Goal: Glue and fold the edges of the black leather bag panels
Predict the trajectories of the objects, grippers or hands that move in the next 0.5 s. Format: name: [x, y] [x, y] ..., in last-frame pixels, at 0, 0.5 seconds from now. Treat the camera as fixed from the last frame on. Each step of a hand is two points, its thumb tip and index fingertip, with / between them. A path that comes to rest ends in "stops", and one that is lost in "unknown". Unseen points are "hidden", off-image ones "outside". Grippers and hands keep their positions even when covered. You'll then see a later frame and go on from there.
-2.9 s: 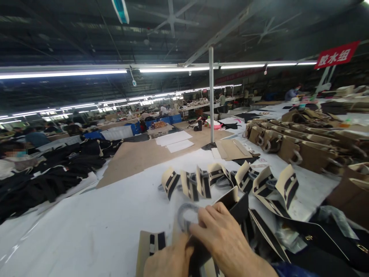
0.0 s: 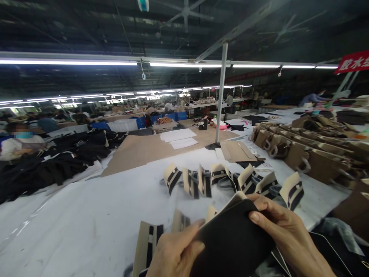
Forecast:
left hand: [201, 240]/[205, 221] [206, 239]/[217, 229]
right hand: [246, 209]/[254, 221] [245, 204]/[254, 212]

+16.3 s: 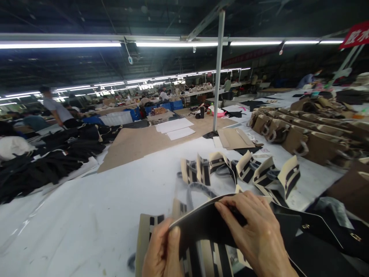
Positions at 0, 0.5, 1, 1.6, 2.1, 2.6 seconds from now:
black leather bag panel: [206, 225] [217, 227] [213, 235] [217, 243] [241, 259] [222, 240]
beige panel with black stripes and handle: [202, 205] [207, 211] [216, 204] [225, 196] [219, 204] [214, 212]
right hand: [223, 199]/[223, 209] [223, 200]/[213, 198] [214, 206]/[211, 215] [235, 207]/[233, 212] [230, 208]/[230, 215] [224, 207]/[223, 217]

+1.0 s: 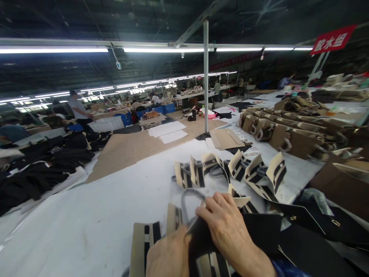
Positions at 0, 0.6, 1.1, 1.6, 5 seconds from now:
black leather bag panel: [205, 237] [206, 245] [229, 257] [213, 241] [191, 237]
beige panel with black stripes and handle: [204, 206] [213, 197] [209, 206] [204, 214] hidden
left hand: [179, 233]/[188, 236] [188, 225]/[191, 245] unknown
right hand: [205, 208]/[201, 217] [222, 207]/[221, 212] [218, 208]/[218, 215] [214, 208]/[212, 218] [209, 233]/[205, 221]

